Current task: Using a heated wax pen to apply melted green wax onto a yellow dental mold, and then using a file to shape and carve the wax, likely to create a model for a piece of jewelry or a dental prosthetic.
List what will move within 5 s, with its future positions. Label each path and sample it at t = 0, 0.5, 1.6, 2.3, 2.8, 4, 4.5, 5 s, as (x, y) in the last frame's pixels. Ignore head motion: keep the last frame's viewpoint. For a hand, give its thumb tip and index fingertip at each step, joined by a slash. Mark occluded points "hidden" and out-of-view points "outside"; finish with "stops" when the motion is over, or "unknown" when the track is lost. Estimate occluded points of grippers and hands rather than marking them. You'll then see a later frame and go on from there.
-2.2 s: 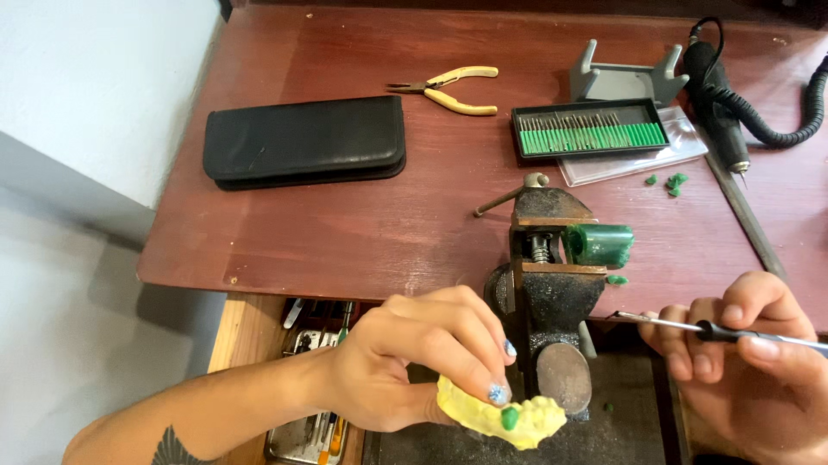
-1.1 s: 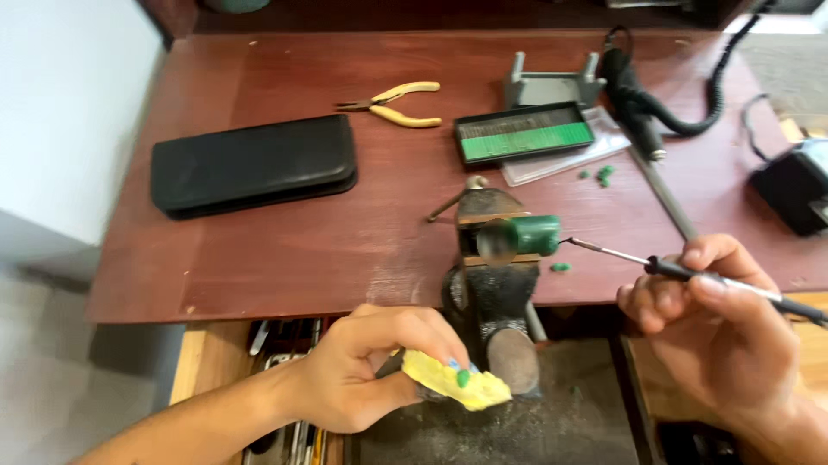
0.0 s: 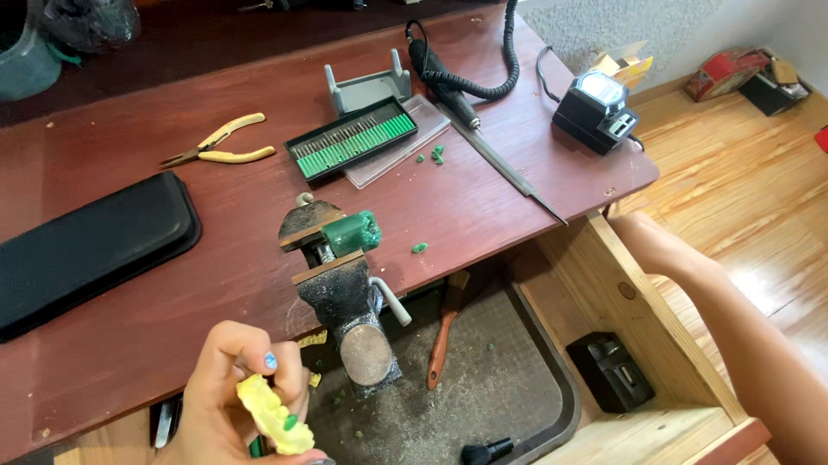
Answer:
yellow dental mold with green wax: (274, 416) (258, 430) (308, 434) (309, 433) (301, 408) (309, 415) stops
small metal needle file: hidden hidden hidden (473, 310) (459, 350) (363, 383) (365, 388) (350, 395)
left hand: (321, 448)/(267, 373) (267, 381)/(258, 390) outside/(300, 394) outside/(303, 393) outside/(278, 388) (298, 424)/(293, 378) (294, 429)/(286, 400) (291, 430)/(289, 398)
right hand: (607, 254)/(616, 262) (595, 240)/(591, 238) (509, 266)/(513, 264) (505, 292)/(512, 295) (500, 361)/(453, 328) (392, 364)/(371, 365) (393, 371)/(371, 366) (385, 372)/(362, 372)

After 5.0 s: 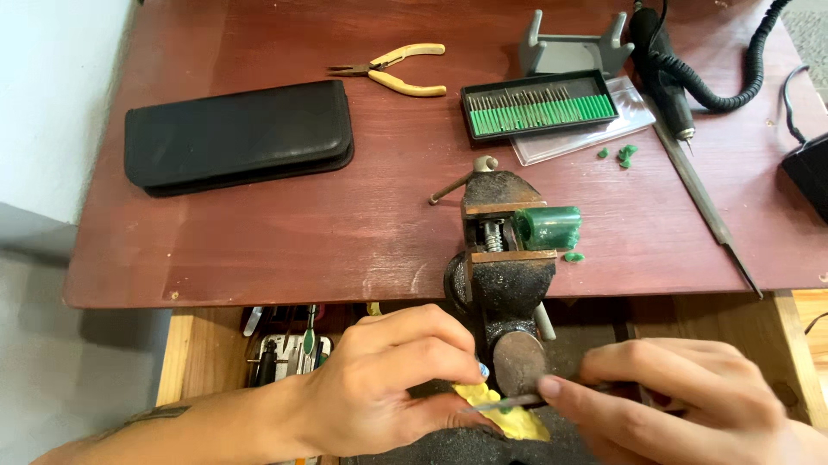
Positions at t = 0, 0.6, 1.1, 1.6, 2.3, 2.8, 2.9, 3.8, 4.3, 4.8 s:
right hand: (582, 394)/(554, 382) (580, 402)/(554, 386) (588, 404)/(559, 385) (589, 405)/(561, 386) (588, 398)/(559, 381) (584, 398)/(557, 377) (577, 390)/(553, 370) (581, 383)/(550, 370) (582, 378)/(552, 364) (586, 379)/(553, 363)

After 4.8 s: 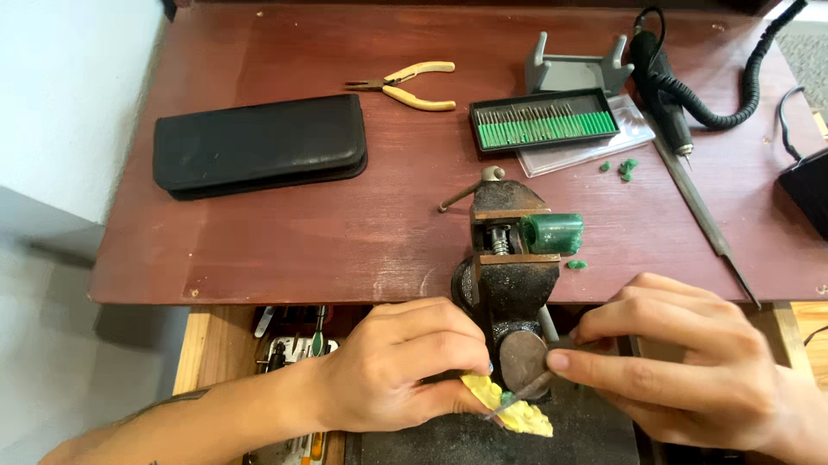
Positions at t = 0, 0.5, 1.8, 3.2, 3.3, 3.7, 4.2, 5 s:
small metal needle file: (538, 381) (544, 380) (550, 395) (557, 399) (556, 397) (560, 391) (557, 393) (551, 385)
left hand: (493, 402)/(484, 365) (490, 402)/(484, 365) (497, 408)/(496, 369) (499, 400)/(501, 375) stops
right hand: (585, 370)/(554, 356) (586, 372)/(556, 357) (611, 401)/(574, 377) (609, 391)/(577, 382) (608, 388)/(577, 385) (612, 380)/(582, 376) (604, 384)/(575, 373) (592, 382)/(567, 370)

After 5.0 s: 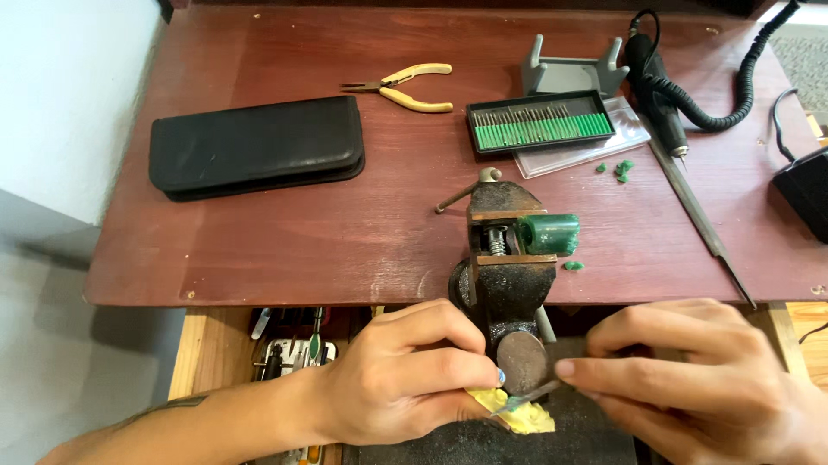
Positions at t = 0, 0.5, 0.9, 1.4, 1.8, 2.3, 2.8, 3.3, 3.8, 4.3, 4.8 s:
small metal needle file: (547, 386) (536, 386) (543, 387) (567, 362) (559, 373) (549, 380) (539, 383) (538, 384) (543, 384) stops
left hand: (492, 405)/(496, 380) (491, 407)/(497, 379) (493, 408)/(498, 378) (481, 396)/(489, 368) stops
right hand: (587, 383)/(563, 372) (586, 386)/(557, 371) (583, 381)/(555, 368) (602, 354)/(586, 345) (597, 370)/(580, 356) (586, 379)/(569, 366) (580, 378)/(562, 363) (582, 378)/(563, 368) (582, 377)/(562, 367) (578, 379)/(559, 373) (577, 384)/(557, 373)

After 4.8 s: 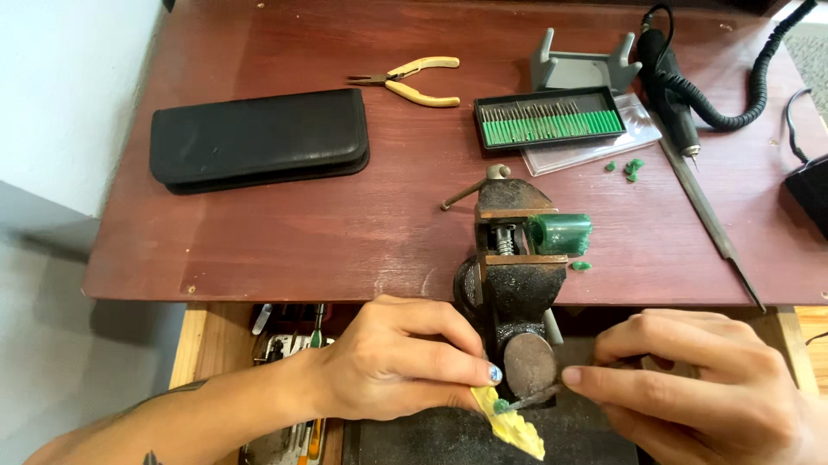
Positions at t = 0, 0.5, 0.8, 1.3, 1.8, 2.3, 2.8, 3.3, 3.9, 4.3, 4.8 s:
small metal needle file: (551, 390) (548, 393) (549, 393) (581, 377) (574, 381) (562, 385) (567, 379) (566, 378) (555, 380) (552, 382) (548, 383)
left hand: (482, 399)/(492, 377) (482, 399)/(491, 377) (481, 400)/(490, 378) (493, 409)/(496, 381) (502, 415)/(505, 385) (499, 406)/(510, 385) stops
right hand: (584, 387)/(565, 375) (587, 391)/(562, 377) (587, 390)/(563, 379) (619, 357)/(601, 358) (618, 365)/(596, 366) (599, 372)/(586, 368) (601, 370)/(585, 364) (597, 373)/(580, 366) (601, 376)/(576, 364) (596, 379)/(573, 368) (592, 381)/(571, 368)

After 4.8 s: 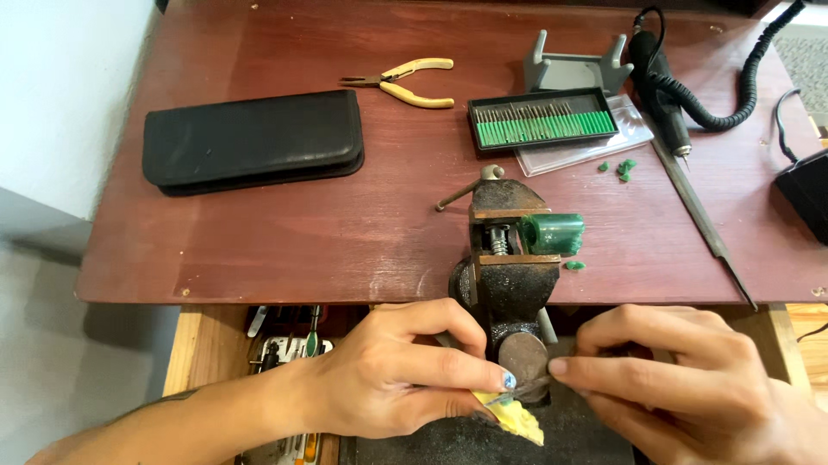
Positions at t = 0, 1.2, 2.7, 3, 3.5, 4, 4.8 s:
small metal needle file: (541, 381) (559, 371) (555, 379) (554, 381) (556, 378) stops
right hand: (584, 379)/(563, 366) (589, 366)/(577, 356) (589, 374)/(572, 366) stops

